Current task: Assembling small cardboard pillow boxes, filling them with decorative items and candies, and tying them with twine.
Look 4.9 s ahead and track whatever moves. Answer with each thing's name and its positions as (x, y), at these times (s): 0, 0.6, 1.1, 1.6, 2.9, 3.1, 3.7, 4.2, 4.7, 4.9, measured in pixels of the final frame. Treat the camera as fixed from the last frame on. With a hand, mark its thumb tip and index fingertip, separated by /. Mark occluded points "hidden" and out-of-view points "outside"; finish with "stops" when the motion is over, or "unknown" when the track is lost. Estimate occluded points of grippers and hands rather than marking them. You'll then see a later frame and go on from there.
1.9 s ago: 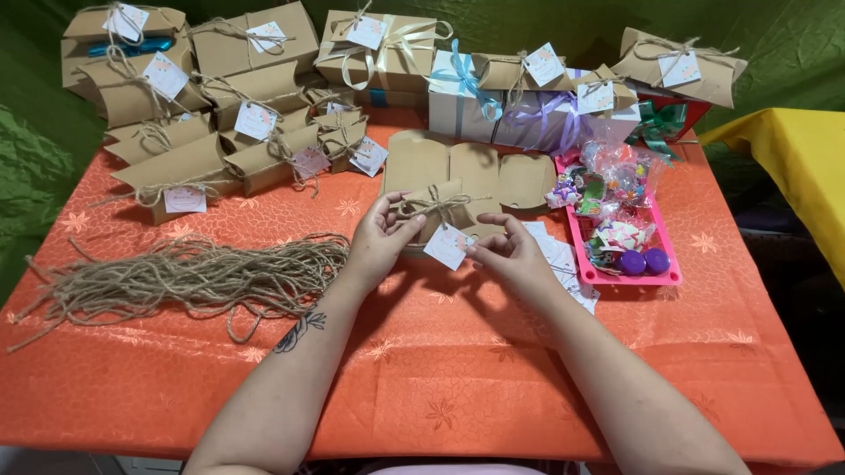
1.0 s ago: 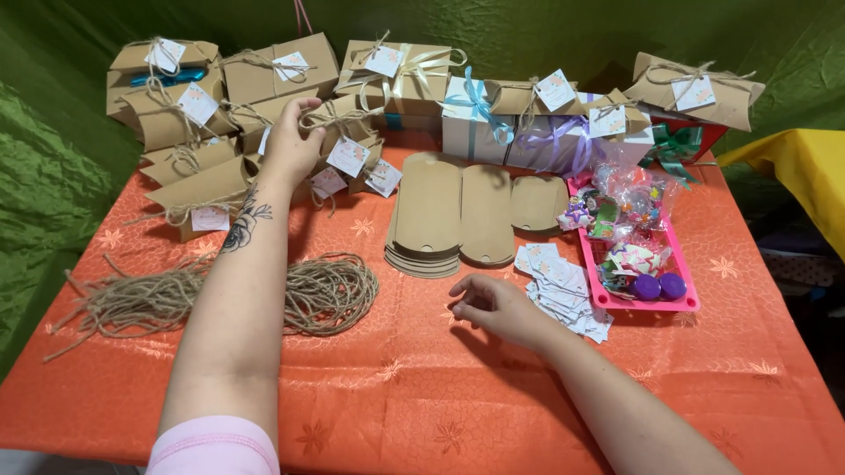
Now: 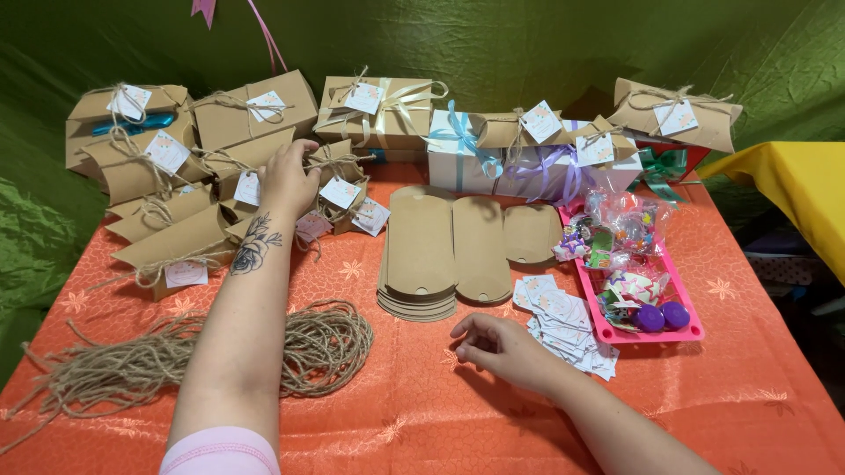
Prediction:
large kraft cardboard pillow box: (421, 245) (421, 245) (434, 251) (511, 282) (484, 284) (479, 280) (443, 304) (444, 305) (468, 344) (479, 408)
left hand: (317, 169)/(315, 147) (403, 208)/(400, 183) (460, 262)/(430, 222) (495, 317)/(487, 240) (486, 317)/(449, 275) (480, 332)/(389, 242) (464, 316)/(423, 246) (449, 306)/(431, 273) (431, 296)/(459, 259) (436, 341)/(510, 292)
right hand: (459, 350)/(453, 343) (460, 352)/(453, 340) (462, 353)/(454, 340) (515, 286)/(517, 261) (517, 274)/(511, 275) (519, 276)/(512, 279) (469, 319)/(481, 292) (452, 356)/(481, 311) (480, 347)/(460, 323) (496, 393)/(456, 365)

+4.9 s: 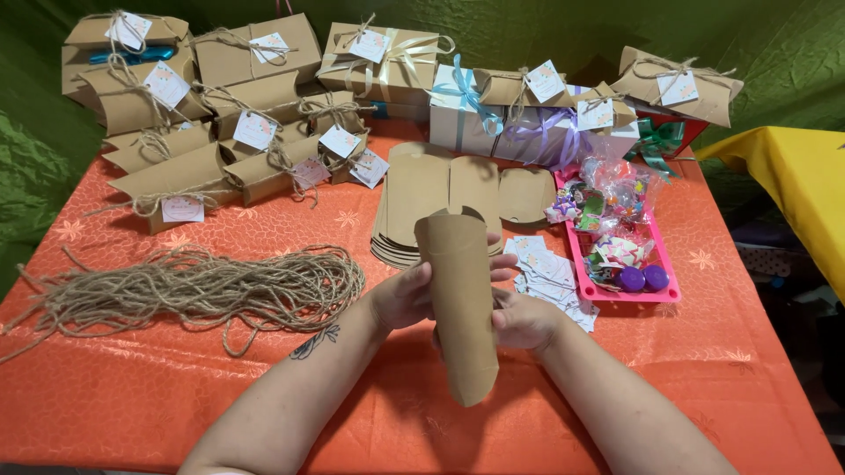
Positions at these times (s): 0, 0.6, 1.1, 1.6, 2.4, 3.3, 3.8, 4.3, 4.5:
large kraft cardboard pillow box: (462, 303) (439, 247) (446, 249) (460, 265) (454, 267) (460, 275) (461, 281) (473, 298) (474, 298)
left hand: (425, 270)/(499, 236) (475, 260)/(440, 215) (442, 247)/(448, 230) (467, 292)/(464, 225) (464, 292)/(462, 225) (485, 330)/(456, 228) (484, 336)/(463, 238) (498, 353)/(481, 255) (498, 351)/(479, 255)
right hand: (478, 328)/(443, 303) (427, 314)/(456, 231) (423, 309)/(448, 244) (447, 308)/(487, 246) (443, 305)/(465, 245) (485, 317)/(486, 225) (470, 293)/(469, 233) (488, 263)/(485, 253) (489, 260)/(484, 250)

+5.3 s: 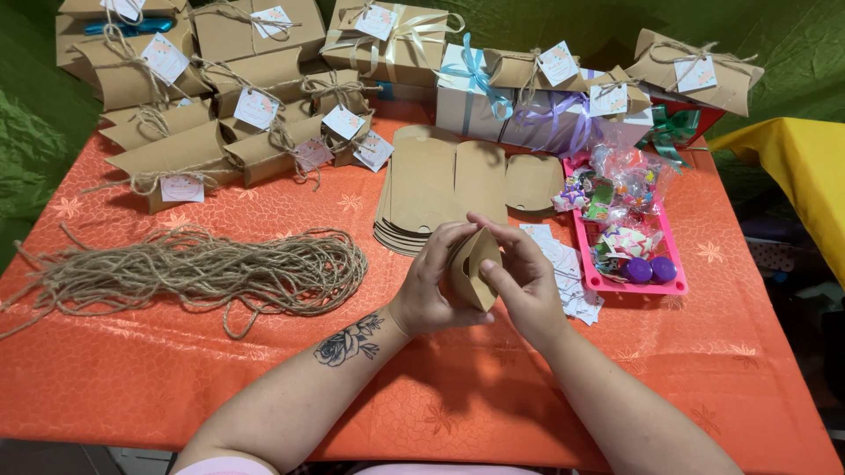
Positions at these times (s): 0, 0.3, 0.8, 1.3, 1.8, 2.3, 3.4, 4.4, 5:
large kraft cardboard pillow box: (471, 270) (482, 283) (473, 248) (484, 265) (492, 264) stops
left hand: (497, 323)/(476, 229) (509, 338)/(490, 235) (474, 257)/(453, 201) (461, 239)/(513, 274) (498, 311)/(499, 233) (495, 318)/(487, 234) (497, 319)/(488, 236) (496, 327)/(488, 231) (490, 317)/(493, 220)
right hand: (483, 263)/(481, 225) (504, 243)/(491, 236) (522, 235)/(509, 227) (545, 222)/(534, 215) (523, 234)/(528, 216) (531, 223)/(506, 222) (535, 219)/(500, 229) (511, 283)/(532, 198) (531, 232)/(502, 214)

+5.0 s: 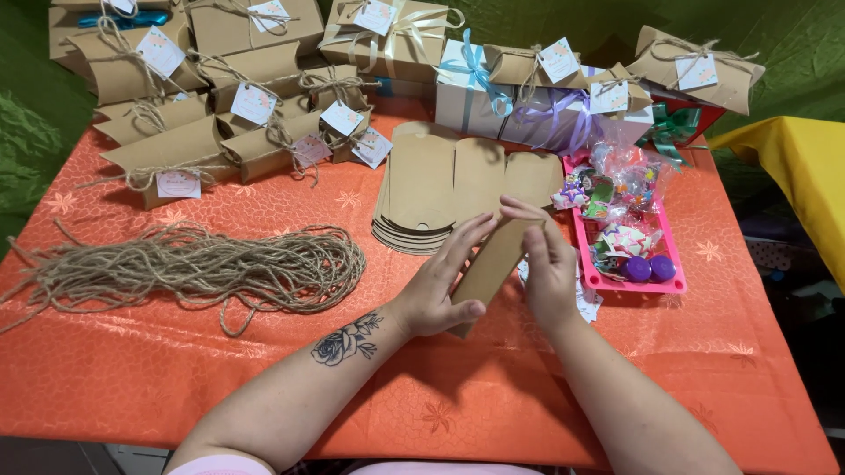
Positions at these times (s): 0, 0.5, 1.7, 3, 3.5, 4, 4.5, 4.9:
large kraft cardboard pillow box: (494, 268) (511, 312) (474, 249) (473, 248) (473, 248) (472, 250) (473, 251) (481, 256)
white card with star hair clips: (629, 240) (629, 240) (629, 240) (629, 240) (629, 240) (625, 233) (589, 196) (538, 202)
left hand: (490, 315)/(495, 217) (518, 367)/(541, 315) (489, 297)/(468, 217) (488, 299)/(471, 215) (487, 299)/(471, 216) (487, 300)/(471, 217) (488, 301)/(471, 217) (501, 305)/(472, 219)
right hand: (533, 230)/(503, 211) (505, 241)/(492, 236) (631, 173)/(622, 172) (669, 188)/(637, 174) (673, 211)/(641, 214) (640, 235)/(640, 248) (605, 215)/(595, 181) (534, 228)/(548, 182)

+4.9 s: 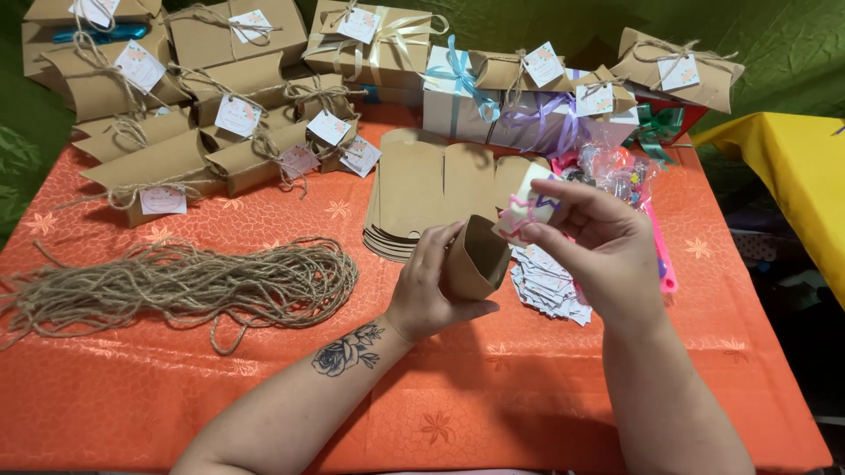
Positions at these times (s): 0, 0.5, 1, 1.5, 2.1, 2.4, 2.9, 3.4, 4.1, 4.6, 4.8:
white card with star hair clips: (528, 205) (497, 215) (662, 182) (596, 225) stops
clear bag of small colorful clips: (626, 181) (626, 181) (626, 181) (626, 181) (626, 181) (620, 182) (564, 215) (495, 242) (471, 232) (479, 223) (484, 227)
right hand: (526, 231)/(538, 184) (526, 242)/(494, 210) (677, 189)/(668, 162) (620, 267)/(637, 262) (671, 201)/(670, 195) (657, 179)/(668, 156) (599, 171)/(584, 133) (528, 197)/(501, 162) (507, 281)/(507, 199) (498, 262)/(508, 183) (497, 270)/(501, 191)

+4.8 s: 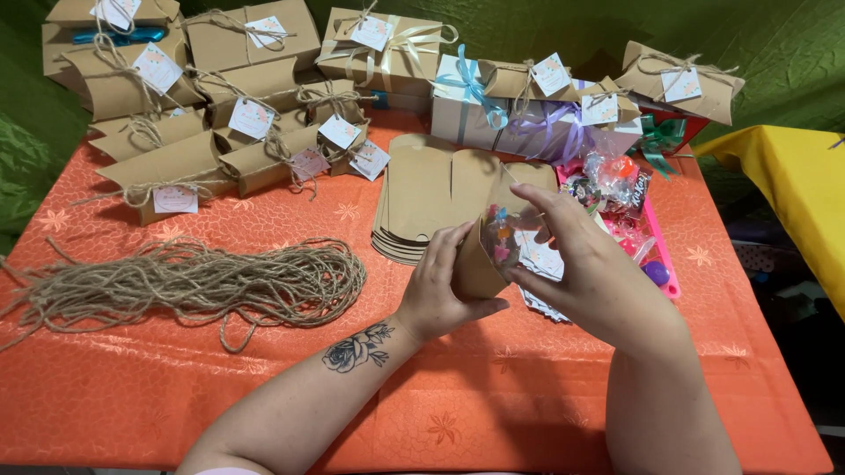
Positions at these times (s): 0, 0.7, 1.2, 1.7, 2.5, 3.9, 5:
large kraft cardboard pillow box: (479, 263) (479, 264) (484, 265) (493, 294) (479, 284) stops
clear bag of small colorful clips: (503, 227) (507, 229) (506, 234) (503, 257) (495, 271) (487, 282) hidden
left hand: (506, 307)/(474, 223) (506, 304)/(473, 221) (512, 310)/(466, 223) (457, 284)/(479, 243) (444, 265)/(517, 251) (455, 262)/(512, 278) (449, 257)/(502, 282)
right hand: (510, 272)/(516, 194) (517, 267)/(533, 179) (516, 267)/(518, 202) (529, 245)/(512, 211) (519, 261)/(502, 234) (500, 280)/(486, 272) (493, 292)/(491, 290)

